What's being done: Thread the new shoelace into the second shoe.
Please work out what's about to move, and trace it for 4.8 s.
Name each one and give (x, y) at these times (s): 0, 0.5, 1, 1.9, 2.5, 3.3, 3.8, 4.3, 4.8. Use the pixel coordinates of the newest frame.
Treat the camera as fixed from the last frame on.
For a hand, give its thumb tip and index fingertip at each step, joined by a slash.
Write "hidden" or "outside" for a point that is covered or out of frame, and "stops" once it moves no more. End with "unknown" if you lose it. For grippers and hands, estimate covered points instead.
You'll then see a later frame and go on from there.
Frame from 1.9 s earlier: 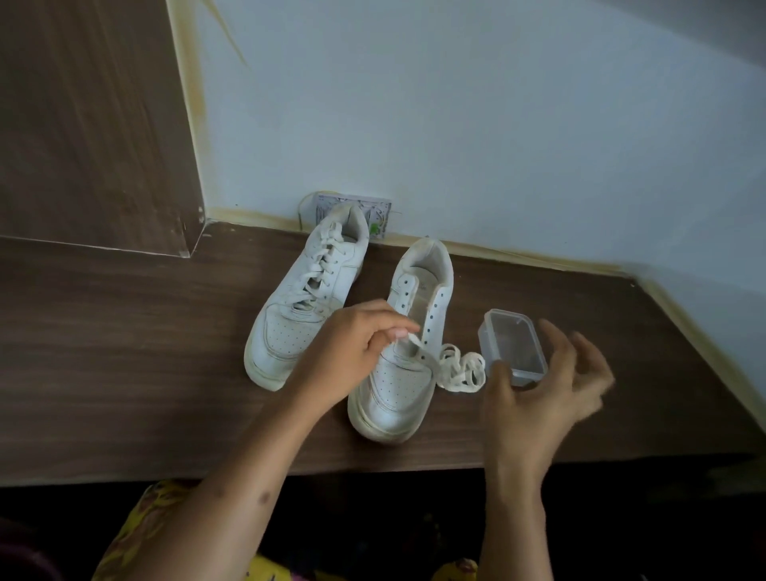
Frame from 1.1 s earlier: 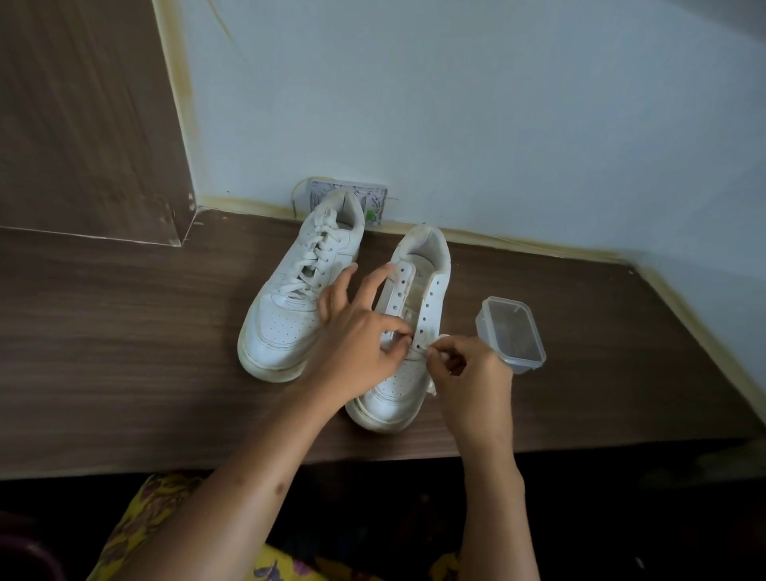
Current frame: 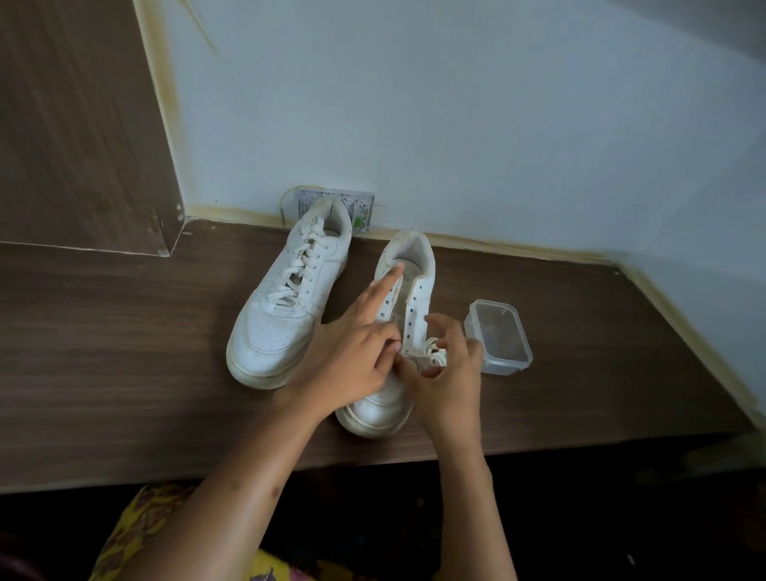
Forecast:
white shoelace: (433, 352) (402, 335) (392, 318) (414, 348) (411, 349) (444, 354) (412, 348) (408, 354) (423, 353)
left hand: (399, 347)/(391, 357) (389, 318)/(387, 323) (368, 303)/(383, 297) (371, 341)/(385, 332) (375, 340)/(384, 325) (400, 333)/(387, 316) (227, 264)/(229, 254) (340, 286)/(349, 283) (389, 337)/(385, 336)
right hand: (393, 352)/(422, 313) (385, 352)/(407, 334) (387, 323)/(385, 316) (390, 343)/(385, 332) (382, 334)/(379, 331) (374, 385)/(415, 359) (378, 391)/(416, 358) (378, 390)/(418, 359) (373, 384)/(413, 356)

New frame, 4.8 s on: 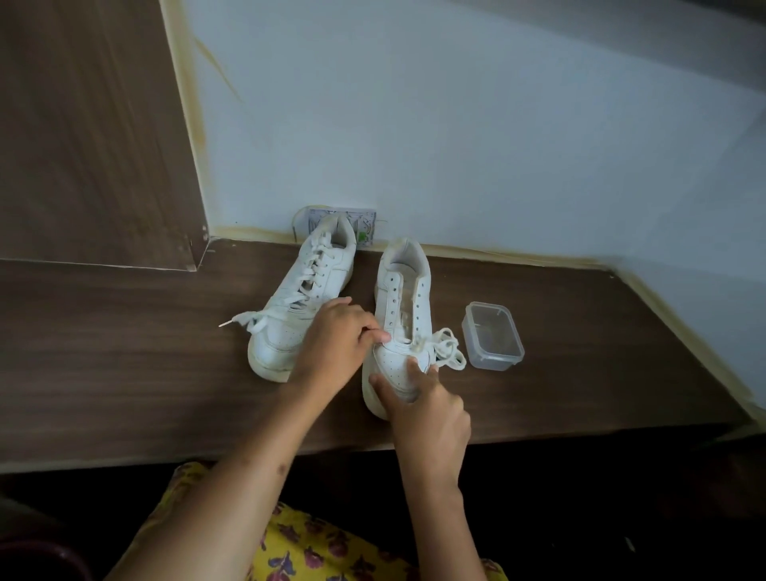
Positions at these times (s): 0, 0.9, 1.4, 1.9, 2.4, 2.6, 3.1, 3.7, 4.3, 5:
white shoelace: (419, 346) (393, 342) (407, 338) (461, 289) hidden hidden hidden (389, 354) (400, 344) (385, 339)
left hand: (388, 332)/(385, 332) (388, 328)/(381, 332) (359, 280)/(355, 312) outside/(372, 28) unknown
right hand: (374, 372)/(411, 350) (422, 351)/(434, 333) (466, 320)/(464, 356) (659, 27)/(621, 90) unknown

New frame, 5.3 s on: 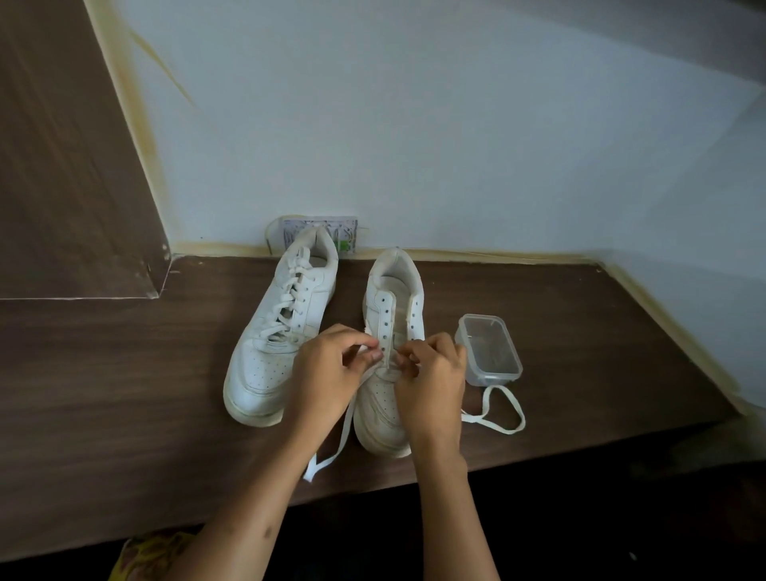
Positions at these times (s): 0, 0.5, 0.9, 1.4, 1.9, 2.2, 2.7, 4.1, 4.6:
white shoelace: (381, 374) (372, 372) (373, 375) (374, 362) (376, 367) (368, 366) (364, 361) (363, 378) (367, 377)
left hand: (381, 353)/(379, 342) (379, 351)/(379, 337) (383, 350)/(382, 340) (260, 294)/(250, 282) (353, 313)/(353, 314) (322, 296)/(315, 284) (263, 280)/(259, 281) (361, 395)/(375, 350) (386, 330)/(385, 326)
right hand: (408, 362)/(399, 356) (393, 351)/(386, 339) (390, 354)/(387, 339) (403, 385)/(428, 409) (402, 383)/(428, 403) (400, 385)/(427, 403) (400, 385)/(428, 405) (414, 371)/(423, 378) (377, 393)/(358, 372)

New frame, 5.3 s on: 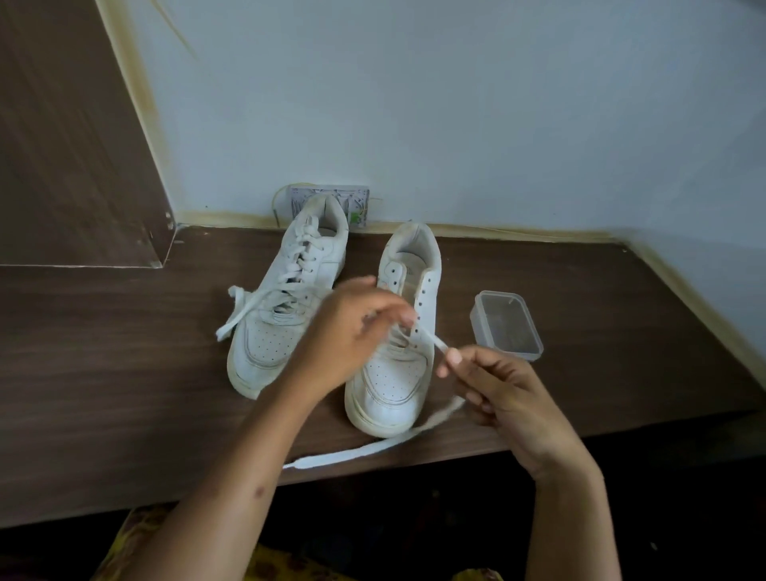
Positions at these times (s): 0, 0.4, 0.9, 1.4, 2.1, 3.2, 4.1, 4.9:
white shoelace: (431, 341) (387, 318) (399, 323) (375, 331) (294, 307) (299, 306) (391, 331) (401, 339)
left hand: (409, 308)/(418, 315) (294, 251)/(297, 243) (391, 306)/(396, 308) (364, 300)/(358, 300) (396, 315)/(403, 308) (416, 321)/(420, 326) (357, 310)/(404, 290) (351, 310)/(400, 290)
right hand: (448, 347)/(438, 373) (498, 338)/(478, 366) (429, 359)/(423, 357) (431, 332)/(427, 314) (412, 322)/(415, 332) (431, 329)/(427, 338) (440, 331)/(440, 331) (535, 324)/(536, 318)

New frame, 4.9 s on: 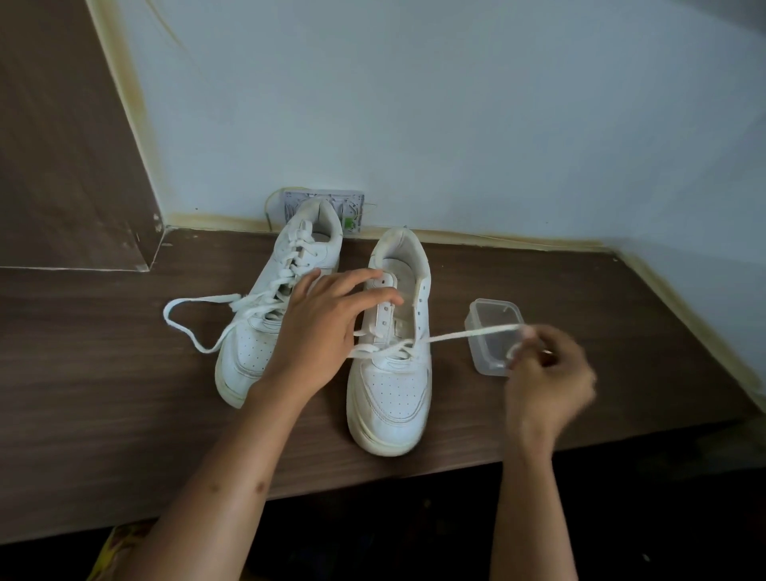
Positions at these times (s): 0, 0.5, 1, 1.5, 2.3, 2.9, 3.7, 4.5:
white shoelace: (395, 347) (391, 350) (406, 345) (413, 333) (396, 341) (394, 329) (394, 323) (389, 338)
left hand: (344, 317)/(395, 297) (373, 316)/(403, 302) (379, 312)/(397, 285) (389, 316)/(408, 322) (349, 274)/(353, 294) (330, 267)/(328, 274) (300, 259)/(307, 257) (291, 279)/(299, 232)
right hand: (530, 333)/(531, 327) (414, 348)/(416, 345) (483, 334)/(492, 331) (421, 357)/(406, 344) (444, 333)/(454, 302) (434, 352)/(427, 363) (469, 361)/(461, 379) (410, 394)/(418, 383)

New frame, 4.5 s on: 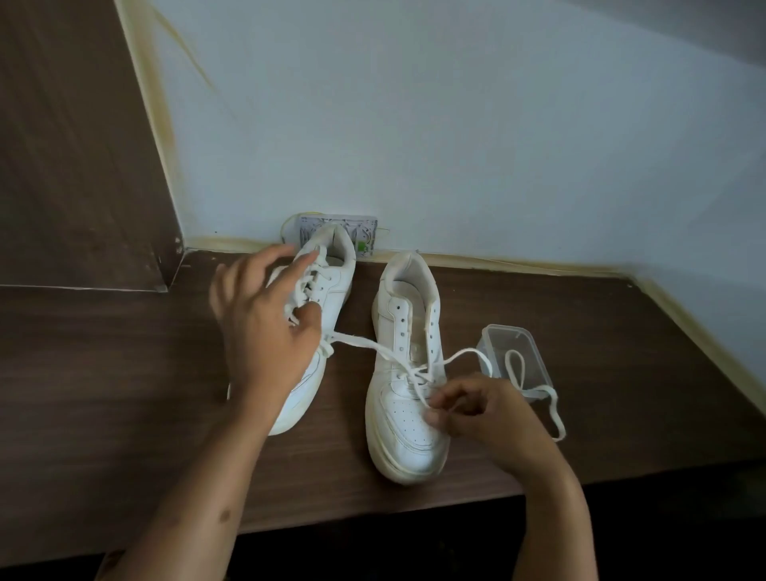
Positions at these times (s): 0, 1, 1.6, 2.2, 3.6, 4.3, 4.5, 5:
white shoelace: (401, 363) (418, 369) (424, 375) (431, 365) (421, 365) (469, 363) (467, 365) (458, 375)
left hand: (306, 303)/(315, 257) (409, 343)/(408, 345) (424, 355)/(417, 365) (432, 345)/(431, 343) (390, 332)/(415, 311) (408, 345)/(409, 312) (409, 344)/(413, 311) (418, 335)/(419, 332)
right hand: (421, 421)/(429, 410) (434, 353)/(433, 353) (436, 360)/(435, 354) (448, 354)/(443, 354) (446, 349)/(442, 347) (553, 359)/(582, 355) (501, 383)/(511, 380) (456, 395)/(458, 400)

